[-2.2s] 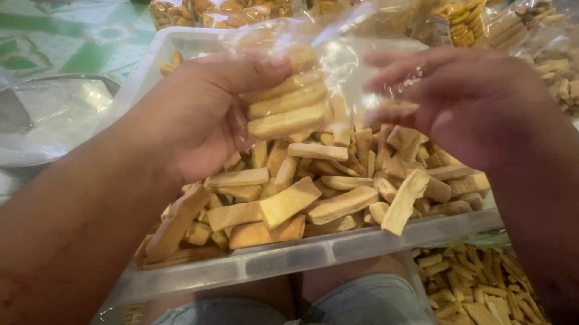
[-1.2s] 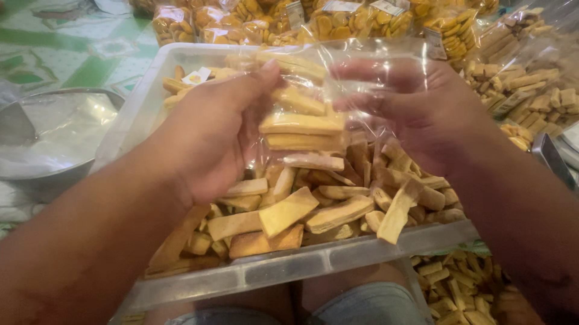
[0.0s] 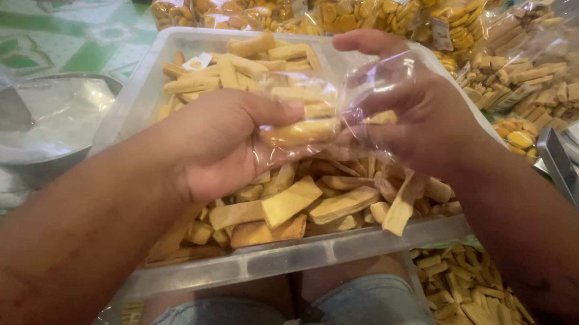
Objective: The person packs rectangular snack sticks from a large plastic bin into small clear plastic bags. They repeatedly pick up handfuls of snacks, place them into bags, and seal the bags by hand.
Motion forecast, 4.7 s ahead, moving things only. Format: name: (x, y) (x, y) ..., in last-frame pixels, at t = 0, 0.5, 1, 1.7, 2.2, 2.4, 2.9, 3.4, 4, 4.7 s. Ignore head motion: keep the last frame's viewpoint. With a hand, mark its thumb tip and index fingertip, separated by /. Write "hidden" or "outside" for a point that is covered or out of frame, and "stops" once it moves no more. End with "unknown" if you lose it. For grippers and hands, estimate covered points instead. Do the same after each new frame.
clear plastic bag of stacked snack sticks: (315, 110) (314, 113) (311, 111) (312, 122) (310, 119) (317, 110) (314, 114) (306, 127) (275, 92) (266, 78)
wide flat yellow snack stick: (290, 201) (290, 201) (290, 201) (290, 201) (290, 201) (290, 201) (290, 201) (290, 201) (290, 201) (407, 34)
left hand: (291, 98)/(307, 101) (285, 75)/(312, 87) (289, 78)/(313, 87) (285, 81)/(310, 91) (281, 63)/(305, 87) (301, 71)/(322, 92) (299, 93)/(314, 107) (303, 89)/(314, 105) (264, 55)/(277, 66) (242, 44)/(252, 63)
right hand: (344, 137)/(338, 119) (347, 121)/(341, 92) (346, 111)/(345, 73) (343, 120)/(330, 84) (351, 110)/(338, 90) (368, 84)/(353, 75) (349, 107)/(341, 89) (343, 121)/(330, 108) (364, 162)/(355, 163) (414, 63)/(402, 47)

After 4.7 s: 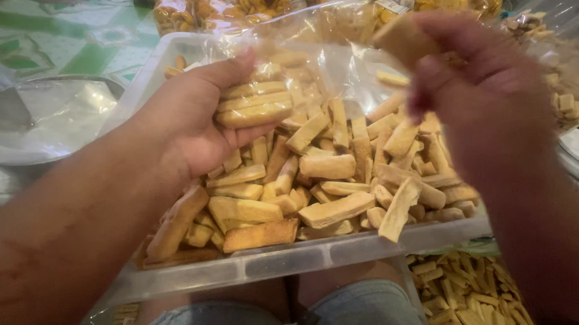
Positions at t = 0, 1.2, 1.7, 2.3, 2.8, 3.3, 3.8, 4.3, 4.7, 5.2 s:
clear plastic bag of stacked snack sticks: (270, 83) (308, 154) (300, 168) (296, 141) (311, 135) (313, 137) (314, 143) (299, 131) (297, 132) (309, 135)
golden rectangular snack stick: hidden hidden hidden (418, 70) (385, 93) (314, 97) (324, 101) (298, 92) (298, 91) hidden
golden rectangular snack stick: hidden hidden hidden hidden hidden hidden hidden (420, 123) (410, 87) (372, 94)
left hand: (247, 49)/(256, 68) (304, 106)/(313, 124) (301, 118)/(309, 140) (280, 92)/(286, 111) (288, 86)/(300, 102) (299, 91)/(316, 103) (303, 100)/(322, 114) (281, 79)/(295, 99) (282, 85)/(297, 97) (292, 82)/(309, 95)
right hand: (416, 71)/(404, 56) (357, 136)/(341, 127) (291, 92)/(270, 69) (430, 60)/(425, 55) (427, 102)/(435, 91) (362, 113)/(355, 101) (365, 104)/(342, 97) (437, 123)/(429, 113) (434, 99)/(422, 86) (403, 103)/(391, 89)

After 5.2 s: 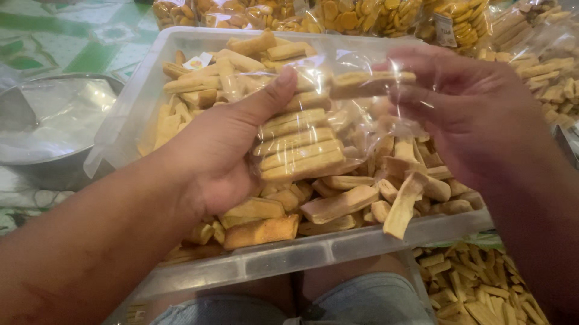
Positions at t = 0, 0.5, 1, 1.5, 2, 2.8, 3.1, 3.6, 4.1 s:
clear plastic bag of stacked snack sticks: (308, 128) (318, 131) (319, 133) (311, 142) (305, 137) (302, 156) (313, 167) (307, 185) (311, 187)
golden rectangular snack stick: (373, 84) (300, 79) (304, 87) (299, 94) hidden hidden hidden hidden hidden
left hand: (288, 73)/(307, 87) (305, 86)/(325, 108) (317, 101)/(332, 111) (312, 113)/(325, 121) (305, 96)/(312, 112) (312, 129)/(321, 141) (324, 151)/(329, 150) (328, 168)/(323, 175) (337, 174)/(311, 179)
right hand: (405, 92)/(392, 79) (361, 107)/(348, 82) (360, 107)/(360, 107) (347, 112)/(350, 117) (346, 131)/(349, 126) (374, 147)/(367, 159) (323, 72)/(308, 72) (220, 133)/(188, 116) (234, 132)/(186, 129)

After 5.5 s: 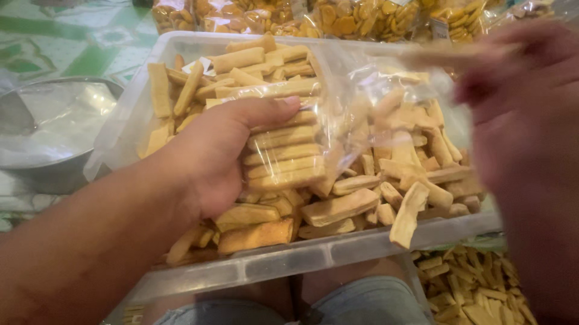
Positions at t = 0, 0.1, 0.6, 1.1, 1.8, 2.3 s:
clear plastic bag of stacked snack sticks: (294, 135) (291, 133) (301, 135) (305, 134) (307, 150) (307, 153)
thin flat pale snack stick: (457, 56) (507, 34) (377, 106) (375, 107) (353, 134) (342, 135)
left hand: (297, 97)/(309, 106) (292, 96)/(305, 103) (301, 95)/(313, 113) (303, 93)/(323, 110) (325, 131)/(323, 129) (325, 134)/(336, 136)
right hand: (486, 63)/(492, 60) (531, 37)/(530, 42) (411, 110)/(410, 96) (405, 117)/(408, 98) (382, 143)/(378, 126) (372, 154)/(370, 137)

